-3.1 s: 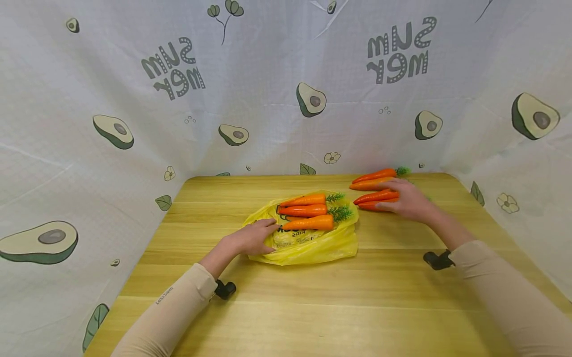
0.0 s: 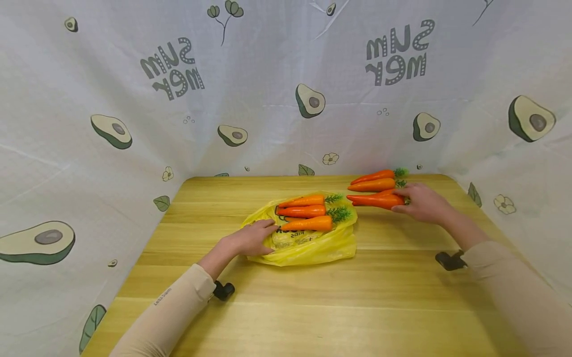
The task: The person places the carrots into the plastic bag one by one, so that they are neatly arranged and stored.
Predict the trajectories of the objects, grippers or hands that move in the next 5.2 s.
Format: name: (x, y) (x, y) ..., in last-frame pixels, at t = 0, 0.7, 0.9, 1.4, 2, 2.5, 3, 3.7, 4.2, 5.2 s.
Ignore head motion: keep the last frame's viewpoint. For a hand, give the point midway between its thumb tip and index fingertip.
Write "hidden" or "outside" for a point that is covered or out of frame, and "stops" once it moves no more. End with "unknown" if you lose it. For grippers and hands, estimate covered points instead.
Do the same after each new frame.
red-orange toy carrot: (378, 201) (354, 202) (347, 204) (329, 211) (313, 223) (310, 232) stops
right hand: (405, 201) (379, 203) (373, 204) (355, 212) (339, 222) (336, 233) (337, 240) (335, 229) (353, 206) (380, 193)

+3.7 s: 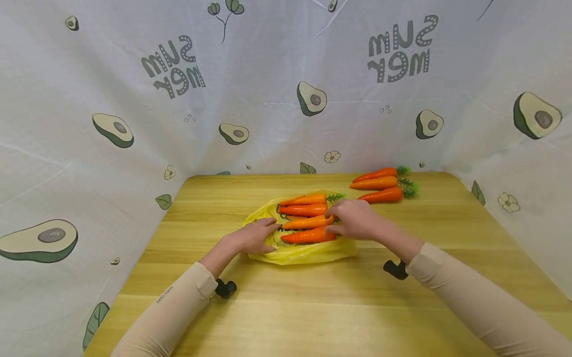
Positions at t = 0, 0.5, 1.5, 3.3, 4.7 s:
right hand: (337, 227) (355, 204) (383, 192) (402, 197) (400, 192)

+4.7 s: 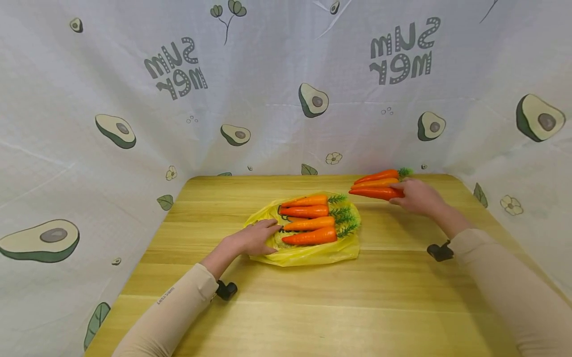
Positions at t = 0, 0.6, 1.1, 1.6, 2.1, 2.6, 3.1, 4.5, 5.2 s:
red-orange toy carrot: (378, 192) (360, 191) (342, 193) (324, 196) (311, 200) stops
right hand: (402, 194) (382, 194) (364, 195) (347, 198) (335, 201) (330, 201) (327, 201) (365, 176) (383, 182)

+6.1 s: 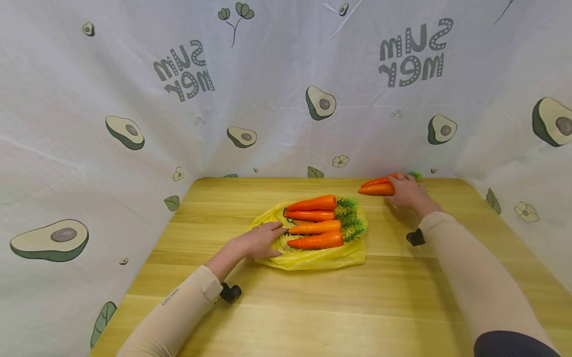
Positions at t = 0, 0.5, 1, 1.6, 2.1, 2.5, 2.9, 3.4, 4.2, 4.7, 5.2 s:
light orange toy carrot: (381, 189) (379, 189) (380, 191) (379, 192) (381, 200) (382, 204) (385, 206) (386, 207) (387, 208) (388, 204) (384, 198)
red-orange toy carrot: (382, 180) (382, 180) (380, 182) (379, 184) (381, 191) (383, 195) (385, 198) (398, 204) stops
right hand: (400, 188) (400, 189) (398, 189) (402, 189) (402, 197) (401, 200) (405, 204) (407, 209) (410, 208) (412, 206) (407, 200)

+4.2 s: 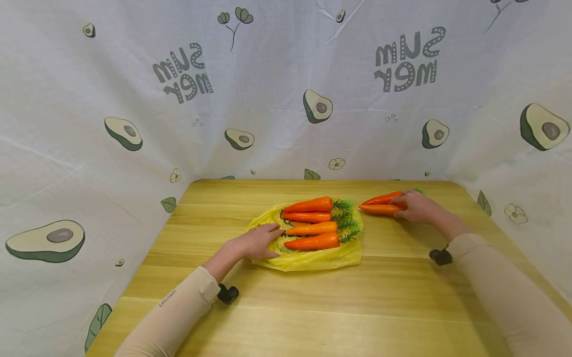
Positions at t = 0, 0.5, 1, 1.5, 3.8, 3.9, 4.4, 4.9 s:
light orange toy carrot: (382, 209) (383, 206) (379, 199) (362, 200) (309, 219) stops
right hand: (405, 210) (406, 208) (402, 202) (384, 202) (328, 220) (328, 219) (340, 207) (365, 194)

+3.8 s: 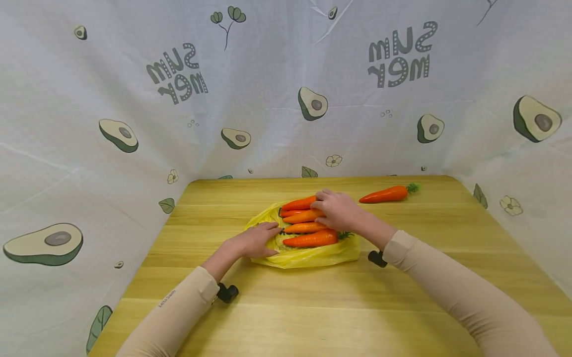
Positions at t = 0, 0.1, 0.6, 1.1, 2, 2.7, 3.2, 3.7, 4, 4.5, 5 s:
red-orange toy carrot: (386, 195) (386, 195) (386, 195) (386, 195) (386, 195) (383, 194) (383, 194) (384, 197) (383, 196) (382, 195) (380, 185)
right hand: (325, 217) (326, 216) (337, 204) (361, 190) (392, 188) (404, 191) (410, 193) stops

